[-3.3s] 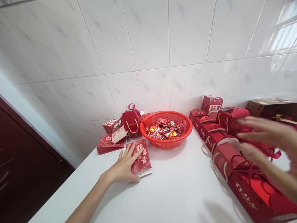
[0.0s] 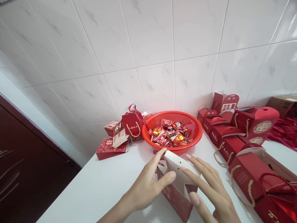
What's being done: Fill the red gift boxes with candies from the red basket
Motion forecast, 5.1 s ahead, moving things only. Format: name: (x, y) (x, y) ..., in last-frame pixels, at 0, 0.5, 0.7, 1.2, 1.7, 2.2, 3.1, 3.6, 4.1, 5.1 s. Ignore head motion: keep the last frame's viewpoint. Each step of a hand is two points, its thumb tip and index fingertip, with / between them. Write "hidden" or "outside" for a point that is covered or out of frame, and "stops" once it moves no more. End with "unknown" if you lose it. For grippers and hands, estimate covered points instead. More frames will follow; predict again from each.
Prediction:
red patterned gift box with white interior: (178, 186) (180, 186) (180, 188) (182, 192) (184, 193) (185, 192) (184, 190) (185, 191) stops
left hand: (173, 172)/(166, 148) (177, 180)/(163, 149) (179, 180)/(173, 152) (180, 178)/(178, 155) (167, 172)/(175, 163) (174, 175)/(178, 181) (161, 148)/(164, 149) (160, 145)/(163, 133) (161, 149)/(163, 146) (168, 124)/(165, 123)
right hand: (193, 189)/(184, 169) (189, 186)/(186, 163) (190, 185)/(185, 162) (193, 194)/(186, 181) (199, 184)/(186, 176) (194, 180)/(188, 176) (198, 182)/(185, 173) (201, 183)/(186, 174) (198, 182)/(185, 177) (198, 181)/(186, 179)

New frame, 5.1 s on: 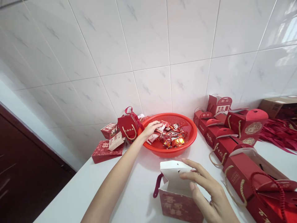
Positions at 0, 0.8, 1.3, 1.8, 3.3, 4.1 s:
left hand: (164, 126)/(161, 125) (152, 131)/(155, 130) (152, 140)/(157, 132) (154, 138)/(158, 134) (160, 129)/(161, 122) (155, 128)/(159, 121)
right hand: (191, 181)/(180, 180) (192, 182)/(180, 180) (192, 182)/(180, 180) (191, 182)/(180, 181) (192, 182)/(180, 182) (189, 193)/(179, 179)

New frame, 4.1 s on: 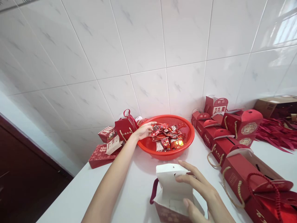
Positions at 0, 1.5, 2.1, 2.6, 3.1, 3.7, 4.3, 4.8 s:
red patterned gift box with white interior: (174, 196) (178, 192) (177, 189) (176, 190) stops
handful of red-wrapped candies: (148, 131) (179, 195) stops
left hand: (153, 130)/(157, 123) (152, 141)/(156, 143) (152, 142)/(158, 136) (160, 138)/(166, 138) unknown
right hand: (186, 197)/(176, 183) (187, 188)/(180, 173) (187, 188)/(179, 174) (186, 187)/(178, 175) stops

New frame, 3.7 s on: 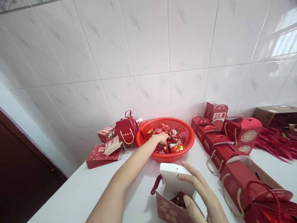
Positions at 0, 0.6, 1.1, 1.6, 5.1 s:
left hand: (165, 147)/(170, 144) (165, 140)/(168, 140) (171, 153)/(177, 137) (171, 147)/(178, 141) (166, 139)/(160, 138)

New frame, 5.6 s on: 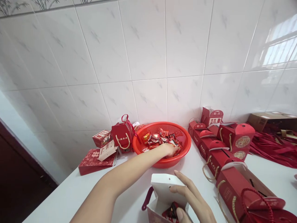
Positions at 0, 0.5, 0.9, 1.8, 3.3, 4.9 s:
left hand: (172, 157)/(178, 151) (169, 152)/(171, 153) (164, 139)/(164, 140) (166, 158)/(173, 149) unknown

